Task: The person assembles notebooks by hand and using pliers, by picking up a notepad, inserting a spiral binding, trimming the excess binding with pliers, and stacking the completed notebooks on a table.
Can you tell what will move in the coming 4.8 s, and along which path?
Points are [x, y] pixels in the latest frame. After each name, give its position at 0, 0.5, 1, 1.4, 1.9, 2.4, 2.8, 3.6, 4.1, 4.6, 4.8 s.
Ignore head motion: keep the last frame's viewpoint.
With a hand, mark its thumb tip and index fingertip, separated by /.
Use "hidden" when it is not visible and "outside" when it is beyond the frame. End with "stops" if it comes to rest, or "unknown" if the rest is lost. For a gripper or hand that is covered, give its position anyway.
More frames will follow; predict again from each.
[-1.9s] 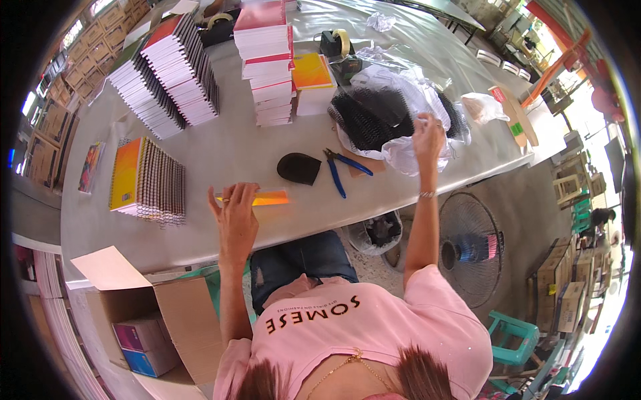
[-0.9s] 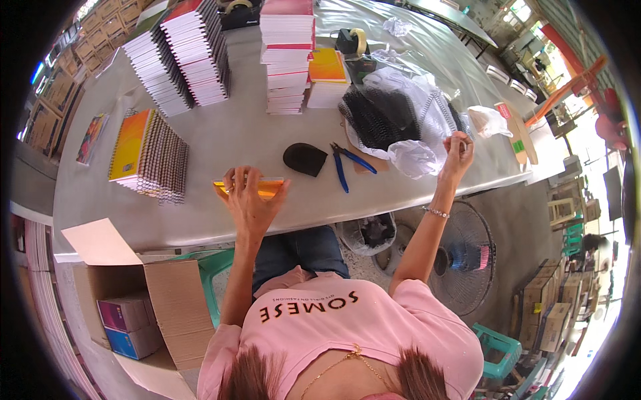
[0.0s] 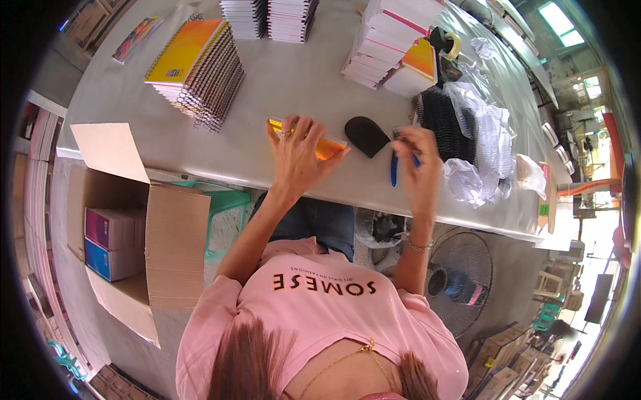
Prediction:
yellow-orange notebook: [314, 145] [314, 143] [313, 139] [308, 136] [299, 147] [304, 148] [300, 147] [299, 145] [303, 147] [307, 152] [305, 153]
black spiral coil: [403, 138] [368, 151] [372, 149] [372, 146] [351, 181] [354, 187] [353, 186] [337, 177] [337, 173] [327, 167] [323, 163]
black rounded pad: [367, 136] [367, 136] [367, 136] [367, 136] [367, 136] [342, 139] [353, 131] [346, 153] [344, 148] [339, 154] [337, 151]
left hand: [340, 150]/[321, 135] [339, 151]/[323, 137] [330, 147]/[322, 128] [319, 136]/[303, 113] [307, 154]/[284, 118] [318, 162]/[289, 109] [318, 163]/[281, 103] [316, 162]/[286, 106] [312, 158]/[291, 118] [300, 145]/[298, 125] [298, 144]/[298, 124]
right hand: [401, 144]/[405, 132] [355, 152]/[356, 141] [351, 149]/[357, 143] [352, 141]/[354, 136] [363, 165]/[359, 140] [345, 173]/[343, 134] [357, 155]/[353, 137] [344, 175]/[346, 156] stops

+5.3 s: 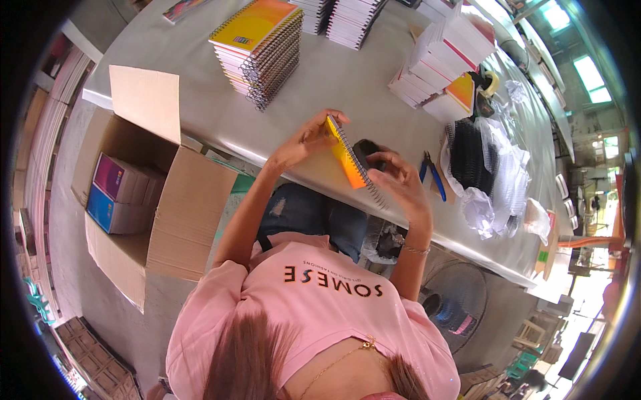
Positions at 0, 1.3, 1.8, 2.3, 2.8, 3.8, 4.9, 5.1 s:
yellow-orange notebook: [346, 153] [353, 143] [358, 151] [362, 151] [362, 153] outside [259, 25] [260, 25]
black spiral coil: [359, 163] [363, 135] [366, 142] [369, 143] [367, 138] outside [280, 21] [279, 22]
black rounded pad: [368, 154] [374, 132] stops
blue-handled pliers: [431, 172] [425, 168] [402, 170] [334, 169] [343, 181] [422, 164] [426, 166] [425, 170]
left hand: [336, 142]/[344, 122] [339, 134]/[337, 125] [342, 142]/[346, 134] [338, 146]/[345, 137] [333, 146]/[338, 138] outside [287, 34]/[284, 2] [280, 37]/[291, 4]
right hand: [372, 169]/[372, 157] [410, 168]/[431, 156] [387, 173]/[409, 152] [329, 182]/[342, 154] [353, 175]/[338, 162] [412, 169]/[422, 157] [416, 164]/[425, 153] [448, 137]/[452, 130]

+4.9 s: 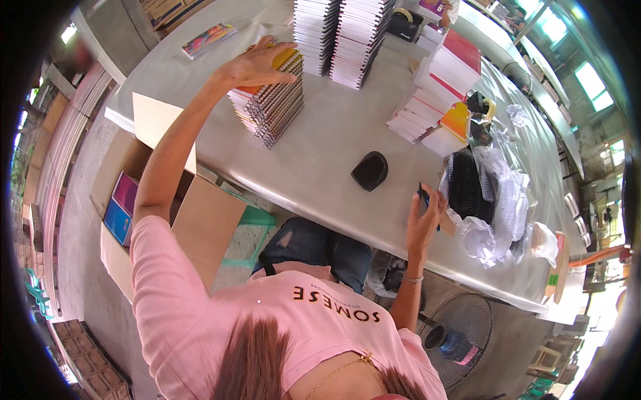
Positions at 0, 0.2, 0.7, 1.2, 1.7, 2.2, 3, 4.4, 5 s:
black spiral coil: [285, 64] [283, 65] [278, 70] [272, 76] stops
clear plastic wrapper: hidden hidden [484, 145] [501, 148] [531, 172] [561, 230] [479, 279] [478, 260] [479, 268]
left hand: [292, 76]/[289, 45] [286, 79]/[295, 47] [315, 74]/[317, 29] outside unknown
right hand: [416, 197]/[424, 186] [445, 169]/[448, 162] [453, 119]/[465, 122] [473, 142]/[496, 138] [515, 163]/[538, 163] [560, 244]/[562, 250] [485, 257]/[487, 257] [457, 230]/[472, 223] [501, 270]/[503, 265]

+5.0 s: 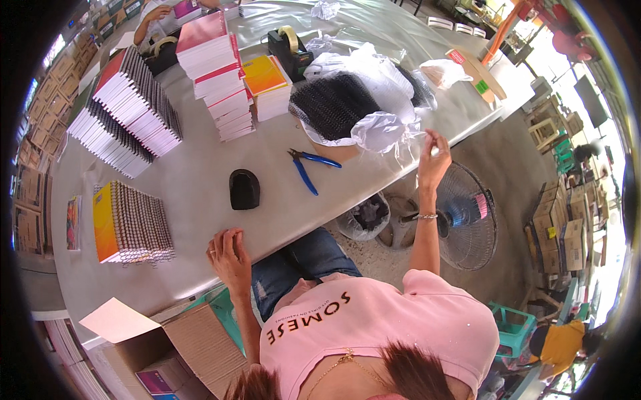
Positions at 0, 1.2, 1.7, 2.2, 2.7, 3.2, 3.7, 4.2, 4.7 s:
yellow-orange notebook: [263, 75] [282, 59] [243, 207] [217, 239] [217, 237] [212, 240] [216, 237] [214, 234] [212, 231]
black spiral coil: hidden hidden hidden [370, 89] [333, 116] [271, 166] [260, 207] [258, 205] [263, 195]
left hand: [238, 235]/[237, 232] [230, 222]/[227, 216] [235, 206]/[240, 195] [235, 235]/[218, 227] [245, 221]/[219, 223] [247, 220]/[224, 221] [247, 219]/[226, 222] [240, 221]/[221, 217] [220, 222]/[196, 218]
right hand: [428, 134]/[426, 128] [300, 66]/[305, 64] [308, 143]/[303, 135] [376, 103]/[379, 100] [390, 84]/[389, 78] [276, 174]/[271, 167] [250, 210]/[246, 207] [252, 214]/[248, 207] [239, 204]/[241, 202]

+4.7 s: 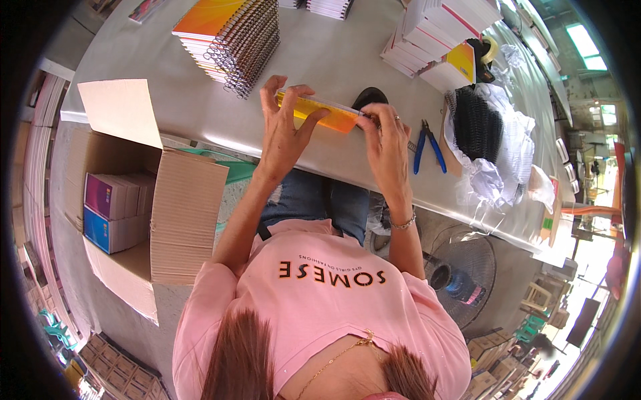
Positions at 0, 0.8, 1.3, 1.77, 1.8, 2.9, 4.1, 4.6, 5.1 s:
black rounded pad: [370, 99] [390, 136] [384, 143] [370, 136] [370, 136] [362, 142] [350, 110] stops
blue-handled pliers: [428, 143] [428, 143] [428, 143] [428, 143] [428, 143] [428, 143] [426, 140] [346, 169] [330, 168]
yellow-orange notebook: [320, 113] [321, 125] [323, 125] [331, 131] [331, 131] [333, 138] [355, 137] [356, 134] [360, 136]
black spiral coil: [391, 132] [374, 162] [371, 161] [376, 166] [380, 169] [357, 159] [367, 130] [365, 125] [363, 122]
left hand: [324, 112]/[310, 88] [333, 141]/[310, 99] [335, 141]/[313, 101] [341, 145]/[323, 102] [341, 145]/[324, 102] [340, 155]/[324, 97] [338, 129]/[330, 112] [330, 128]/[331, 118] [321, 138]/[329, 123]
right hand: [363, 118]/[366, 117] [397, 154]/[379, 130] [375, 154]/[376, 134] [363, 165]/[373, 133] [361, 165]/[373, 132] [369, 157]/[364, 145] [417, 143]/[438, 131] [342, 171]/[355, 147] [324, 164]/[331, 144]

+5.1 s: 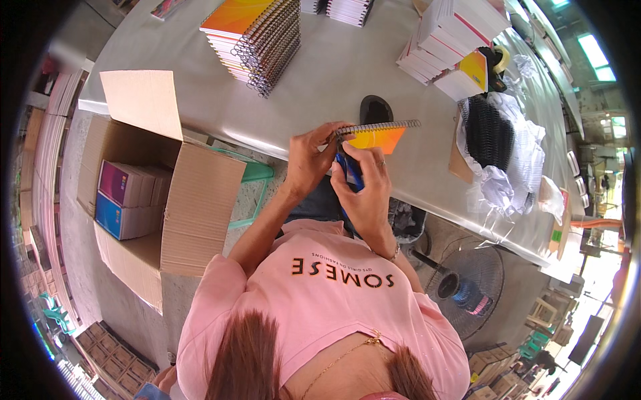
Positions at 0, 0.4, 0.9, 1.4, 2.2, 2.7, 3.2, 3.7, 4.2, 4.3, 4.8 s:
blue-handled pliers: [347, 165] [384, 171] [440, 159] stops
yellow-orange notebook: [376, 139] [362, 136] [243, 3] stops
black spiral coil: [379, 126] [371, 118] [269, 11] [264, 15] stops
yellow-orange notebook: [475, 68] [475, 68] [475, 68] [475, 68] [457, 102] [356, 137] [354, 136] stops
black spiral coil: hidden hidden hidden hidden hidden [508, 152] [532, 145] [529, 150] [408, 152] [397, 153] [400, 156]
left hand: [338, 140]/[346, 126] [338, 129]/[339, 117] [206, 2]/[200, 3] [188, 20]/[181, 20] [432, 104]/[427, 80] [356, 141]/[354, 126] [377, 149]/[362, 129] stops
right hand: [340, 164]/[348, 145] [385, 154]/[378, 146] [465, 119]/[469, 112] [484, 79]/[483, 86] [464, 136]/[462, 129] [501, 161]/[507, 162] [524, 162]/[527, 159] [527, 168]/[533, 165] [402, 153]/[403, 140] [391, 155]/[392, 143] [392, 151]/[388, 149]

